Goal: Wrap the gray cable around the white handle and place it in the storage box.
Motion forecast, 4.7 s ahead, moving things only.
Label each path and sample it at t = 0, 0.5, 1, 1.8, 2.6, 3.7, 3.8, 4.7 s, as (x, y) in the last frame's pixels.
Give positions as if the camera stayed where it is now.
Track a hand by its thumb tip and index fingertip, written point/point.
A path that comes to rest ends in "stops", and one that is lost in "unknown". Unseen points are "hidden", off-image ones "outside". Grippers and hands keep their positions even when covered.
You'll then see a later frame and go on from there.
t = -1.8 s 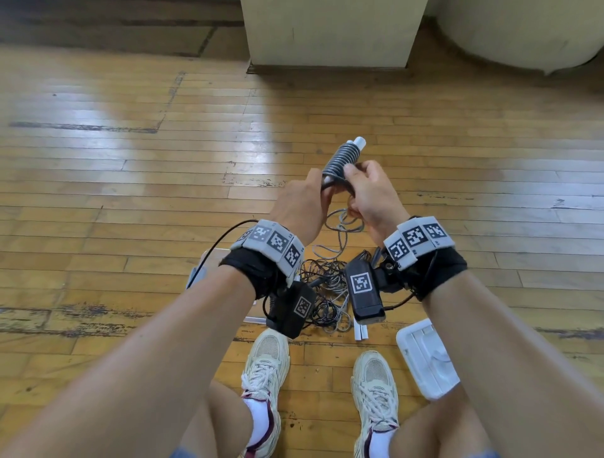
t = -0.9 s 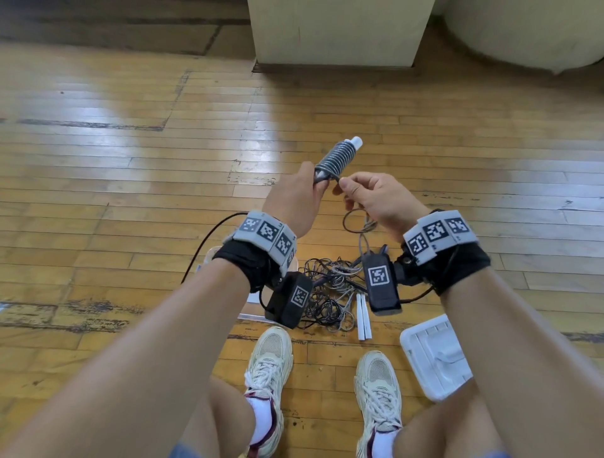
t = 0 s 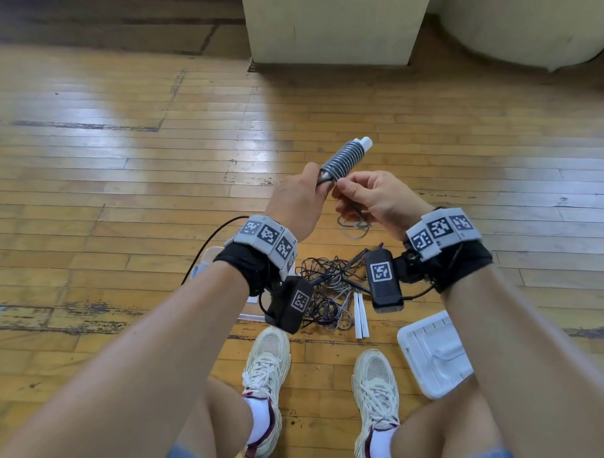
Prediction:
white jump rope handles with gray cable: (341, 161) (344, 159) (351, 158) (345, 166) (351, 161) (337, 157) (337, 157) (340, 178)
left hand: (328, 178)/(318, 180) (328, 171)/(327, 190) (329, 158)/(349, 185) (318, 186)/(317, 185) (324, 171)/(333, 181) (323, 174)/(314, 186) (323, 172)/(315, 189) (309, 184)/(317, 157)
right hand: (339, 184)/(334, 198) (342, 172)/(341, 190) (347, 161)/(347, 165) (343, 171)/(343, 179) (336, 169)/(341, 186) (334, 178)/(335, 187) (335, 179)/(337, 184) (347, 178)/(340, 185)

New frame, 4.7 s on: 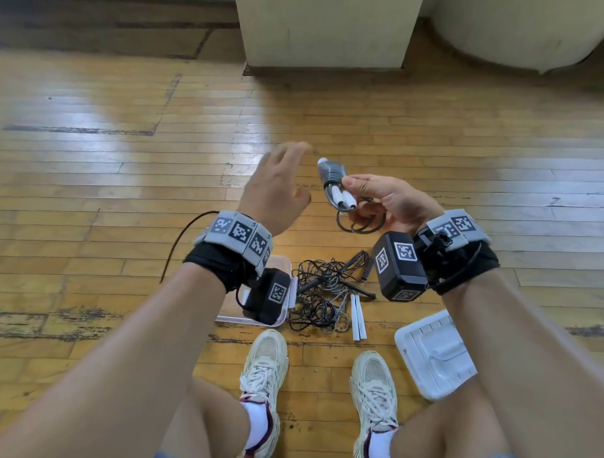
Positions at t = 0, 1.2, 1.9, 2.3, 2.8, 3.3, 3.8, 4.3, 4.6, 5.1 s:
white jump rope handles with gray cable: (334, 181) (342, 194) (323, 191) (305, 175) (337, 192) (328, 196) (305, 177) (311, 193) (302, 190) (333, 202)
left hand: (304, 187)/(311, 160) (334, 207)/(339, 170) (335, 195)/(328, 189) (320, 181)/(316, 179) (337, 198)/(331, 163) (342, 205)/(341, 180) (322, 190)/(310, 157) (316, 204)/(306, 167) (313, 206)/(306, 170) (319, 218)/(324, 170)
right hand: (342, 181)/(335, 188) (343, 175)/(336, 196) (337, 174)/(334, 190) (335, 179)/(324, 191) (347, 171)/(338, 191) (342, 169)/(332, 193) (338, 187)/(321, 200) (326, 187)/(320, 208) (337, 185)/(325, 194) (336, 176)/(336, 201)

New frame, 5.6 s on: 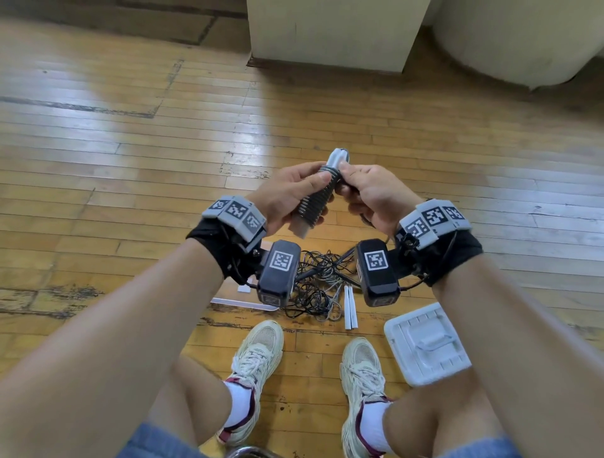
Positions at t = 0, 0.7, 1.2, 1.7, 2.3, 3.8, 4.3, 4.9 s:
white jump rope handles with gray cable: (318, 193) (315, 182) (318, 185) (312, 179) (330, 185) (322, 180) (315, 185) (317, 197)
left hand: (326, 179)/(336, 172) (316, 188)/(309, 177) (326, 194)/(321, 178) (320, 188)/(315, 177) (330, 209)/(327, 167) (324, 188)/(326, 172) (318, 204)/(313, 183) (329, 182)/(336, 177)
right hand: (338, 162)/(331, 181) (334, 183)/(324, 192) (336, 180)/(327, 196) (333, 182)/(325, 197) (352, 158)/(346, 180) (334, 168)/(327, 191) (331, 191)/(324, 198) (334, 161)/(328, 186)

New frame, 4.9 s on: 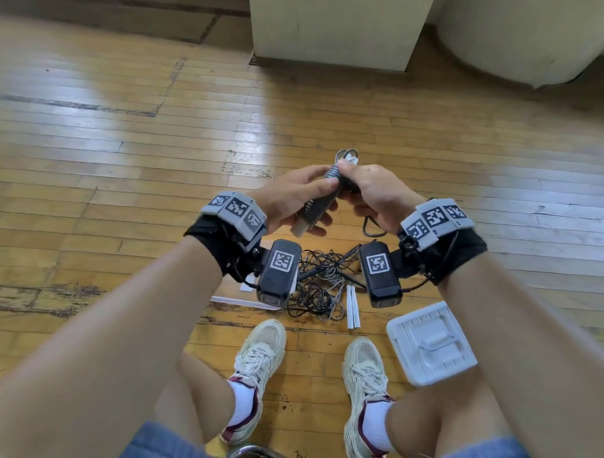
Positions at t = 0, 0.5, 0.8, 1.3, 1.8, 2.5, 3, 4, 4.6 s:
white jump rope handles with gray cable: (322, 195) (317, 179) (321, 171) (325, 197) (321, 178) (316, 181) (317, 184) (332, 185) (328, 190)
left hand: (334, 181)/(341, 176) (328, 171)/(327, 154) (334, 185)/(327, 150) (346, 199)/(339, 187) (327, 191)/(326, 170) (328, 182)/(319, 174) (326, 196)/(308, 180) (333, 204)/(333, 179) (335, 194)/(326, 175)
right hand: (339, 159)/(333, 184) (348, 175)/(333, 178) (334, 180)/(328, 186) (342, 163)/(339, 189) (347, 188)/(334, 193) (340, 185)/(332, 201) (328, 179)/(326, 197) (334, 167)/(336, 194) (327, 164)/(340, 180)

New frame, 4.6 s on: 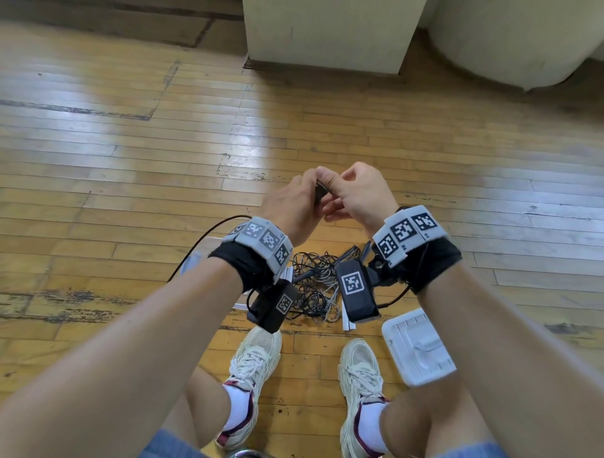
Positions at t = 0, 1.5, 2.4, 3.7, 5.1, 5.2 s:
white jump rope handles with gray cable: (320, 193) (302, 197) (300, 200) (302, 203) (293, 212) (294, 210)
left hand: (327, 197)/(318, 178) (311, 169)/(323, 180) (315, 164)/(325, 193) (316, 165)/(328, 193) (321, 186)/(312, 207) (321, 198)/(312, 209)
right hand: (318, 168)/(331, 184) (334, 174)/(335, 151) (329, 176)/(326, 161) (328, 178)/(328, 166) (324, 185)/(319, 182) (323, 189)/(320, 184)

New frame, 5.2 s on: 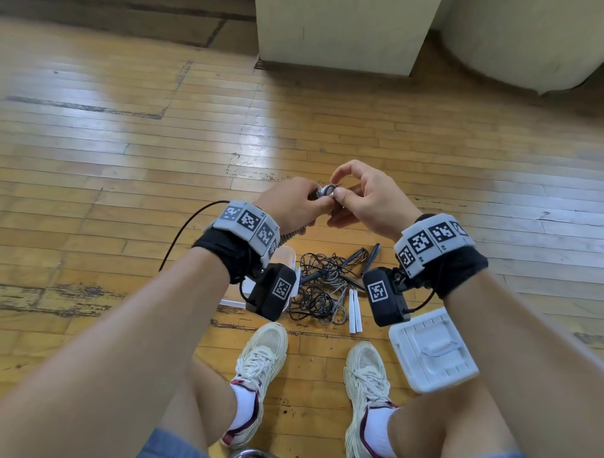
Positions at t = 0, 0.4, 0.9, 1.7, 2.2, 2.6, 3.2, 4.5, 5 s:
white jump rope handles with gray cable: (307, 212) (322, 206) (329, 217) (343, 208) (316, 203) (308, 202) stops
left hand: (334, 200)/(324, 210) (333, 216)/(332, 204) (345, 230)/(327, 224) (359, 221)/(350, 228) (337, 152)/(352, 163) (328, 158)/(337, 164) (320, 173)/(330, 164) (322, 177)/(331, 170) (326, 169)/(341, 165)
right hand: (336, 191)/(333, 185) (332, 195)/(329, 192) (340, 185)/(337, 186) (358, 194)/(356, 186) (351, 171)/(348, 186) (354, 173)/(348, 178) (354, 176)/(352, 167) (339, 179)/(344, 153) (343, 169)/(333, 157)

